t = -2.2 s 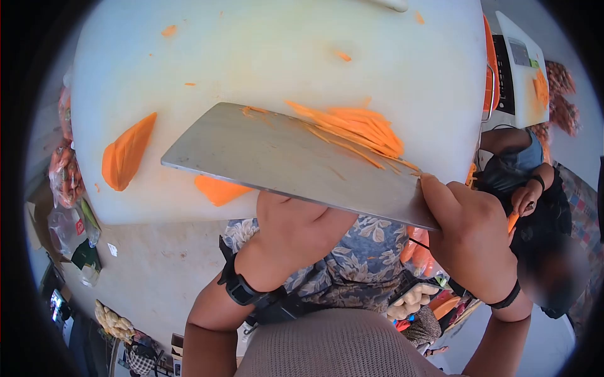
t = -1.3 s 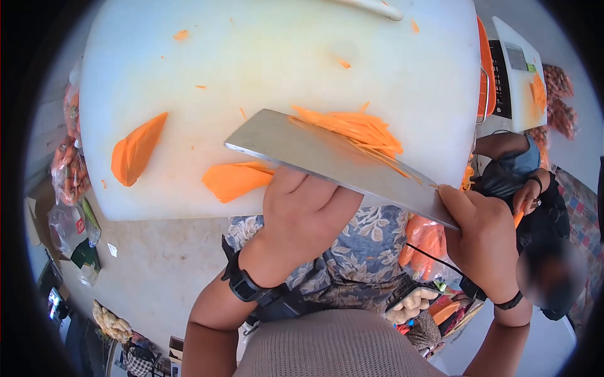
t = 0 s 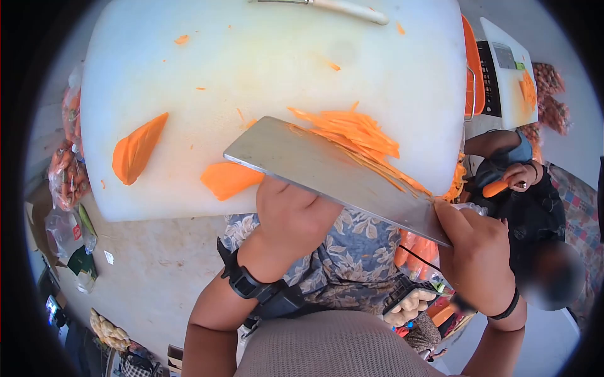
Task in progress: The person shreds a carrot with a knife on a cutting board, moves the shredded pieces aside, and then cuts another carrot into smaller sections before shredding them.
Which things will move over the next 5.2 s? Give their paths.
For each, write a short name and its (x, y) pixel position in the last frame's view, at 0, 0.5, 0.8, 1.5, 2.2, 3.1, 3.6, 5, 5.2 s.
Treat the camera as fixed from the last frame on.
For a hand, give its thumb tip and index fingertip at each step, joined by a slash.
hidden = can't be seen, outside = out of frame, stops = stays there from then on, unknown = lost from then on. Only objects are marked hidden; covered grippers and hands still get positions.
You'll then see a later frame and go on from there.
steel cleaver: (330, 174) (274, 150) (339, 175) (271, 150) (319, 183) (290, 152) (316, 167) (301, 138) (305, 145)
left hand: (333, 195)/(346, 177) (330, 191)/(344, 172) (330, 194)/(344, 173) (326, 190)/(344, 170) (330, 192)/(335, 175) (328, 188)/(342, 169) (323, 188)/(335, 169) (323, 182)/(331, 165) (321, 186)/(329, 168)
right hand: (443, 238)/(443, 217) (389, 193)/(399, 190) (446, 240)/(441, 211) (389, 196)/(397, 190) (436, 233)/(428, 202) (403, 200)/(407, 191) (424, 228)/(430, 223) (411, 230)/(411, 217) (416, 228)/(417, 218)

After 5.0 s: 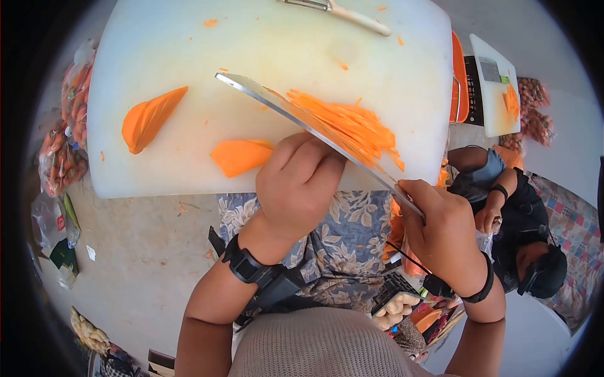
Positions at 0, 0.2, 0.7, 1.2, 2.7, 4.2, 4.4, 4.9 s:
steel cleaver: (310, 127) (312, 134) (312, 91) (306, 124) (305, 128) (332, 97) (332, 127) (311, 106)
left hand: (328, 166)/(339, 149) (327, 170)/(336, 152) (333, 166)/(345, 149) (319, 167)/(327, 151) (317, 165)/(322, 154) (325, 164)/(328, 160) (322, 165)/(322, 160) (319, 160)/(320, 150)
right hand: (406, 213)/(407, 200) (410, 212)/(411, 201) (388, 179)/(394, 172) (393, 201)/(397, 190) (384, 196)/(394, 193) (367, 185)/(374, 180) (374, 206)/(381, 201) (359, 188)/(362, 180)

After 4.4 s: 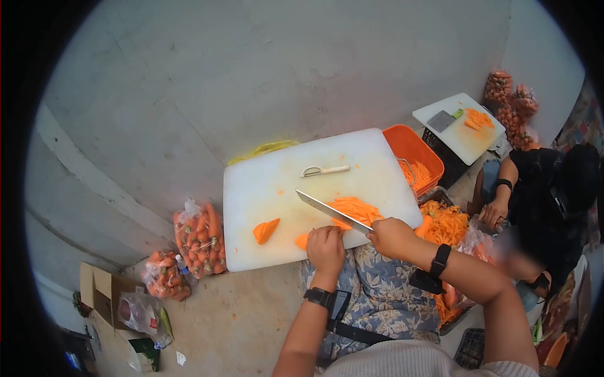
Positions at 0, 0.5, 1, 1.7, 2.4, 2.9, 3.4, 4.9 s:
steel cleaver: (332, 212) (325, 210) (340, 220) (414, 141) (397, 173) (396, 173) (394, 174) (364, 192)
stack of carrot slices: (302, 241) (302, 241) (315, 241) (318, 241) (324, 236) (329, 217) (329, 217) (336, 233)
white vegetable peeler: (325, 171) (325, 171) (325, 171) (325, 171) (325, 171) (327, 172) (283, 182) (272, 188)
left hand: (340, 232)/(339, 230) (341, 233)/(339, 228) (316, 245)/(305, 234) (319, 245)/(308, 236) (327, 235)/(320, 229) (325, 182)/(321, 170) (282, 188)/(281, 182) (332, 239)/(326, 226)
right hand: (369, 237)/(377, 237) (364, 237)/(367, 235) (367, 239)/(383, 243) (418, 168)/(425, 173) (400, 196)/(407, 204) (399, 197)/(406, 207) (399, 198)/(406, 207) (383, 223)/(383, 222)

